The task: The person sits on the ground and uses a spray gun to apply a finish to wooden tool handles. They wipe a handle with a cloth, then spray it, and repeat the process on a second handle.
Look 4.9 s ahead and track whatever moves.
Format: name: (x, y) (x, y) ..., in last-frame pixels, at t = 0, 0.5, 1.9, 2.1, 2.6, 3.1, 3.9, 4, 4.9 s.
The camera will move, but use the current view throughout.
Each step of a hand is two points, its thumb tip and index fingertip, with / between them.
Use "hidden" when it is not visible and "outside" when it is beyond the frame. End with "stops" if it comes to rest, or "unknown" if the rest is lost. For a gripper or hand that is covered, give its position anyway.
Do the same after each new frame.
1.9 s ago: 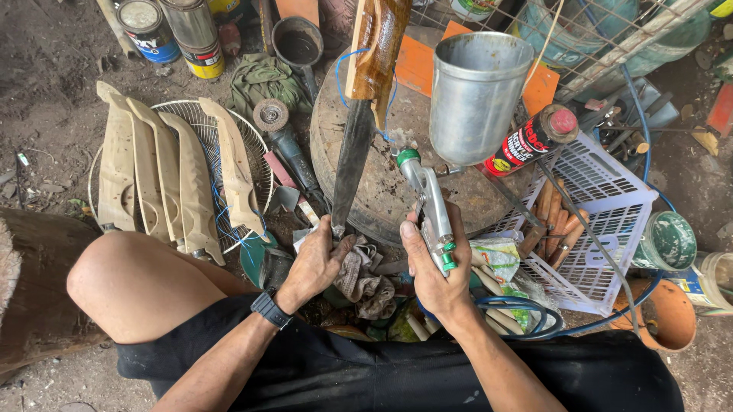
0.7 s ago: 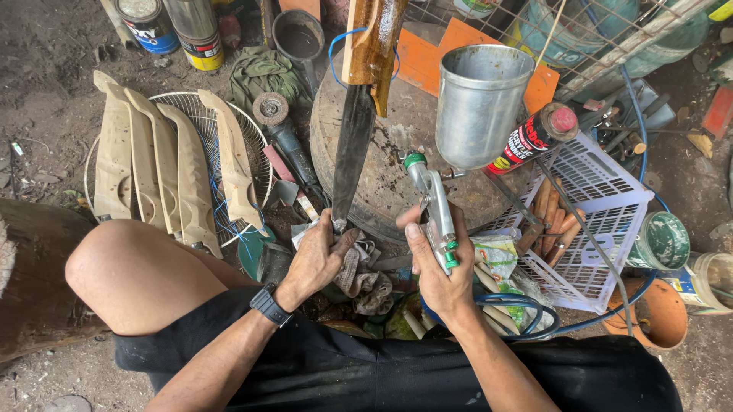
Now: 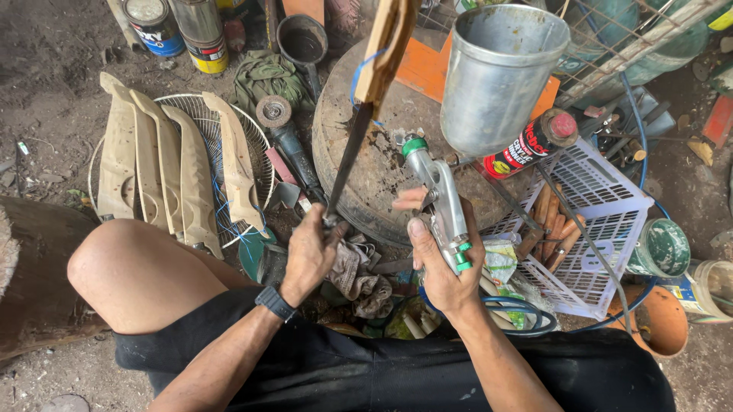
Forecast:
machete blade with wooden sheath: (373, 78) (346, 77) (368, 80) (370, 91) (383, 92) (390, 98) (381, 96) (382, 98) (385, 105)
silver spray gun with metal cup: (452, 167) (501, 135) (455, 150) (470, 144) (516, 125) (543, 118) (561, 113) (574, 109) (554, 123)
left hand: (342, 224)/(330, 219) (325, 218)/(322, 209) (324, 214)/(319, 206) (319, 220)/(315, 214) (316, 227)/(310, 217) (314, 228)/(308, 220) stops
right hand: (417, 224)/(424, 197) (453, 198)/(453, 167) (416, 216)/(420, 201) (426, 210)/(428, 198) (461, 197)/(462, 176) (482, 189)/(489, 162) (492, 184)/(494, 166) (502, 182)/(506, 159) (497, 201)/(496, 179)

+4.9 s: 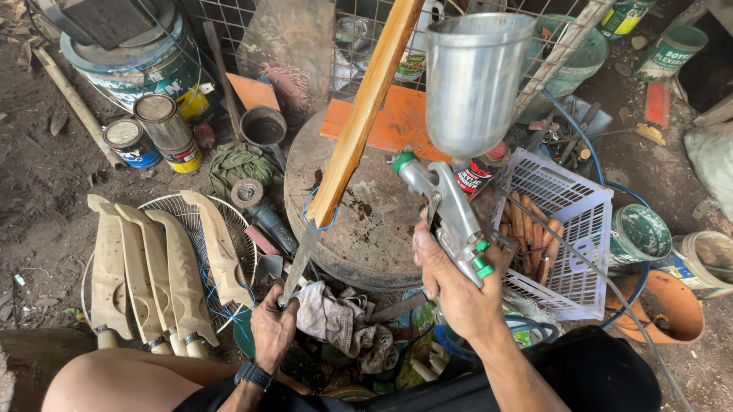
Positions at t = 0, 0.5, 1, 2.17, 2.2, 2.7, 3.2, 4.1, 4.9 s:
silver spray gun with metal cup: (450, 167) (473, 149) (572, 81) (446, 167) (443, 167) (429, 178) (402, 215) (424, 181) (489, 134)
left hand: (295, 300)/(291, 294) (296, 301)/(291, 298) (293, 304)/(291, 296) (310, 288)/(311, 279) (309, 287)/(310, 278) (299, 290)/(298, 277) (300, 284)/(298, 271) (299, 296)/(298, 287) (297, 301)/(297, 292)
right hand: (425, 240)/(422, 221) (442, 225)/(440, 194) (501, 157)/(503, 142) (417, 232)/(418, 202) (414, 232)/(415, 205) (406, 240)/(406, 229) (386, 275)/(387, 259) (399, 241)/(399, 228) (450, 192)/(454, 170)

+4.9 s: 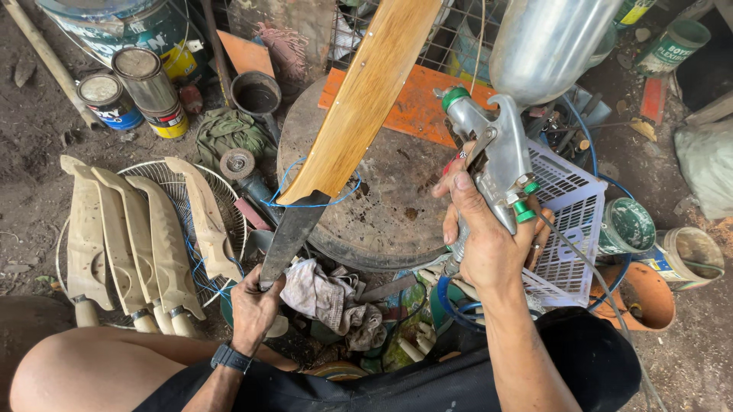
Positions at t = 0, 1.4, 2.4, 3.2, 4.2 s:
machete blade with wooden sheath: (336, 152) (317, 129) (331, 132) (333, 141) (343, 143)
silver spray gun with metal cup: (507, 114) (492, 184) (438, 159) (415, 176) (418, 178)
left hand: (282, 279)/(283, 270) (291, 266)/(289, 252) (295, 262)/(292, 259) (299, 261)/(298, 252) (311, 264)/(312, 256)
right hand: (460, 176)/(464, 152) (454, 249)/(446, 210) (410, 223)/(409, 196) (399, 236)/(394, 210) (399, 236)/(397, 220)

